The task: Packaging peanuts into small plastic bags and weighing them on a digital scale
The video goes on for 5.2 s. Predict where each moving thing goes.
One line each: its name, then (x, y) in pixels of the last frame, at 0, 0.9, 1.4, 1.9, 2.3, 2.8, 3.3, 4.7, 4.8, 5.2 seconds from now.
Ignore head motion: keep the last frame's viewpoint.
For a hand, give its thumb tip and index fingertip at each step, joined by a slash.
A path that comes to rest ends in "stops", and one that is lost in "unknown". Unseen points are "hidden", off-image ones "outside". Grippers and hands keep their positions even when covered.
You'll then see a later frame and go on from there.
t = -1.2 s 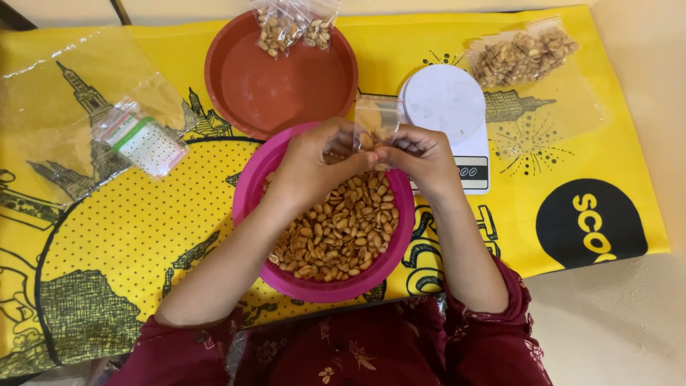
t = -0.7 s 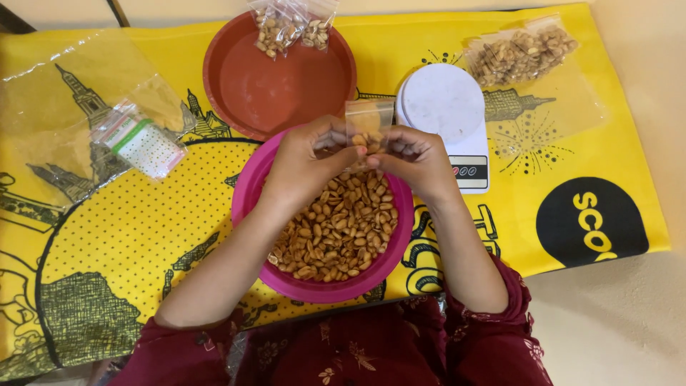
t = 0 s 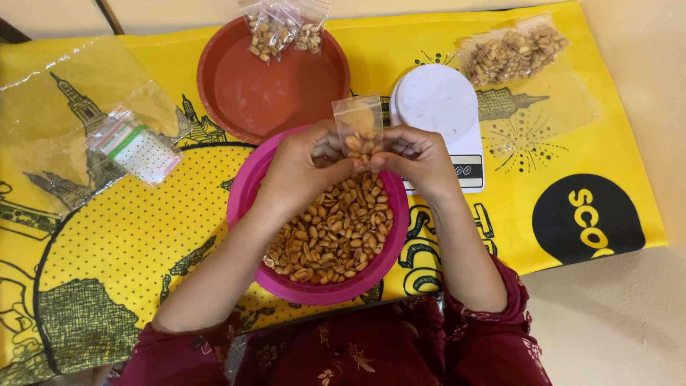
small zip bag of peanuts: (360, 132) (409, 115) (504, 114) (496, 118) (495, 119) (488, 113) stops
small zip bag of peanuts: (264, 35) (264, 35) (264, 35) (264, 35) (264, 35) (264, 35) (260, 21) (305, 128) (307, 131) (302, 139)
left hand: (365, 168)/(363, 136) (355, 156)/(354, 126) (358, 157)/(362, 142) (360, 160)/(361, 137) (351, 157)/(352, 133) (265, 82)/(265, 71) (266, 48)/(254, 27) (314, 141)/(308, 121) (319, 144)/(313, 123) (319, 151)/(313, 131)
right hand: (369, 160)/(372, 144) (412, 123)/(420, 101) (521, 108)/(517, 105) (508, 113)/(509, 110) (504, 114)/(509, 111) (514, 103)/(519, 104) (517, 98)/(521, 98) (426, 194)/(426, 180) (415, 191)/(417, 174) (371, 184)/(375, 151)

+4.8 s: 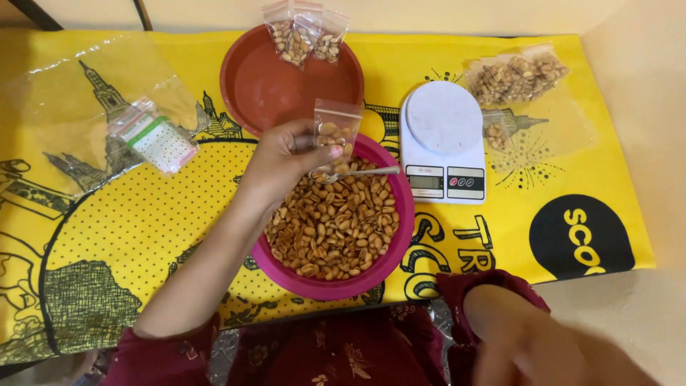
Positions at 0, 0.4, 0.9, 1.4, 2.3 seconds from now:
small zip bag of peanuts: (334, 136) (331, 143) (332, 181) (329, 187) (328, 201)
left hand: (342, 150)/(336, 130) (343, 155)/(338, 137) (344, 198)/(341, 168) (333, 191)/(329, 165) (335, 198)/(333, 203)
right hand: (436, 197)/(439, 181) (394, 187)/(401, 157) (359, 169)/(358, 145) (352, 195)/(356, 175) (338, 199)/(338, 195)

